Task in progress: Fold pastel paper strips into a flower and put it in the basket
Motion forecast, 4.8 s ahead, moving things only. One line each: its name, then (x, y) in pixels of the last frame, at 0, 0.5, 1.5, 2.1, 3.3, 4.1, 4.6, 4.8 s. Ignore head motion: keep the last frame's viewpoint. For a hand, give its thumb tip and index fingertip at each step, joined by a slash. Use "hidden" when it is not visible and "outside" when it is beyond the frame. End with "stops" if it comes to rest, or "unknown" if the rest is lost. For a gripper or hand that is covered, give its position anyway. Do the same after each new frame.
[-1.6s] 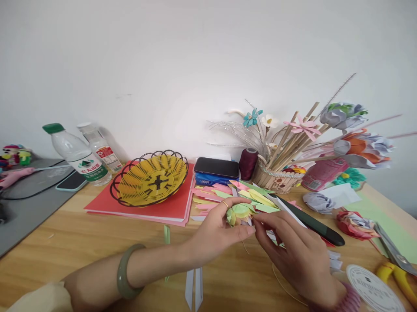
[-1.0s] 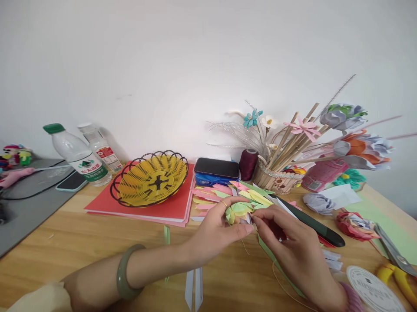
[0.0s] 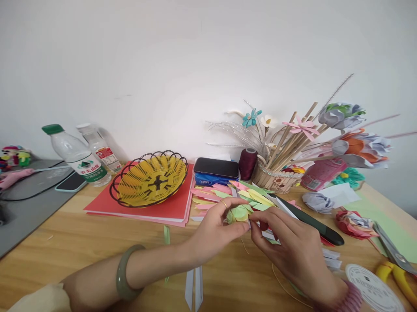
left hand: (251, 224)/(249, 203) (254, 225)/(250, 204) (251, 214)/(249, 203) (238, 198)/(242, 211) (239, 197)/(239, 215) (232, 191)/(239, 213) (249, 220)/(237, 195) (252, 224)/(239, 200)
right hand: (256, 221)/(251, 220) (255, 217)/(253, 220) (255, 214)/(256, 222) (257, 213)/(249, 215) (252, 218)/(255, 230) (252, 220)/(253, 225) (263, 217)/(261, 215) (260, 221)/(256, 216)

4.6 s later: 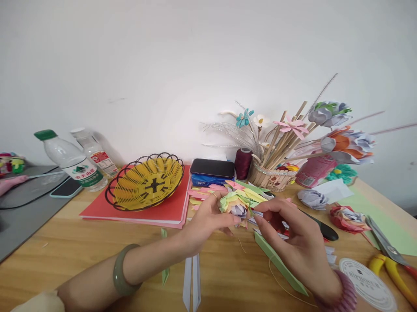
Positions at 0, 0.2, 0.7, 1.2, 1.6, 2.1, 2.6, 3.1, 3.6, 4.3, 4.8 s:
left hand: (242, 219)/(232, 195) (245, 223)/(233, 199) (244, 224)/(237, 199) (247, 222)/(237, 198) (246, 224)/(237, 200) (246, 219)/(238, 202) (248, 220)/(240, 203) (246, 218)/(238, 200) (246, 221)/(240, 202) (240, 204)/(239, 204) (242, 206)/(238, 207)
right hand: (256, 215)/(254, 213) (254, 219)/(250, 215) (252, 216)/(248, 217) (256, 214)/(254, 215) (254, 218)/(248, 216) (251, 214)/(250, 223) (251, 215)/(250, 216) (251, 222)/(245, 214) (251, 218)/(248, 218) (253, 216)/(241, 206) (242, 211)/(240, 217)

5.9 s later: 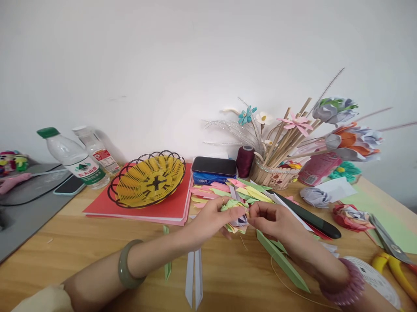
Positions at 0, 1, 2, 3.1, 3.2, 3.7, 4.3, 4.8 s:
pastel paper flower: (236, 216) (234, 215) (237, 215) (238, 210) (237, 210) (237, 210) (236, 205) (238, 205)
left hand: (247, 207)/(245, 209) (246, 207)/(243, 206) (239, 198)/(241, 209) (246, 212)/(240, 195) (246, 213)/(241, 196) (245, 210)/(241, 196) (246, 211)/(239, 189) (247, 215)/(239, 185)
right hand: (248, 218)/(258, 225) (246, 215)/(241, 222) (248, 207)/(251, 218) (252, 207)/(254, 212) (252, 207)/(254, 212) (254, 213)/(249, 210) stops

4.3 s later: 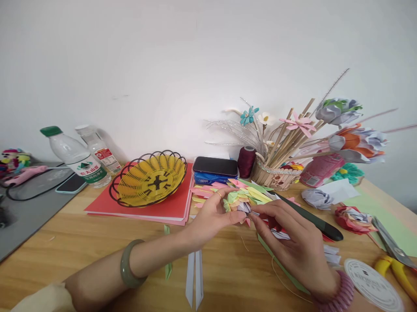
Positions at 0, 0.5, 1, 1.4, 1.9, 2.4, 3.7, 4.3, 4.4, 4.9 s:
pastel paper flower: (237, 205) (239, 205) (240, 212) (240, 215) (242, 216) (241, 214) (243, 215) (245, 217) (245, 218) (241, 218)
left hand: (248, 211)/(240, 189) (249, 215)/(240, 186) (240, 202)/(246, 203) (240, 202)/(247, 210) (242, 204)/(247, 212) (241, 205)/(248, 206) (245, 209)/(249, 203) (244, 207)/(252, 208) (241, 205)/(251, 208) (236, 198)/(248, 212)
right hand: (255, 218)/(251, 212) (256, 217)/(252, 214) (254, 220)/(249, 215) (255, 221)/(250, 218) (255, 217)/(253, 216) (261, 227)/(249, 213) (261, 224)/(255, 215) (267, 210)/(266, 215) (270, 208)/(268, 211) (256, 214)/(258, 223)

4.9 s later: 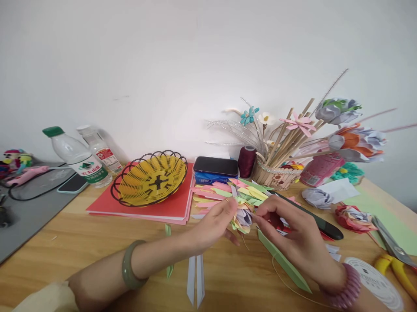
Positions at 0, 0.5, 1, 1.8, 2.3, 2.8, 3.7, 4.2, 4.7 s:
left hand: (237, 198)/(248, 211) (227, 189)/(253, 214) (233, 193)/(252, 201) (232, 197)/(249, 192) (235, 201)/(247, 192) (237, 205)/(247, 190) (239, 208)/(245, 192) stops
right hand: (257, 214)/(259, 222) (253, 215)/(254, 221) (254, 213)/(255, 220) (255, 214)/(252, 214) (256, 211)/(253, 208) (259, 212)/(254, 214) stops

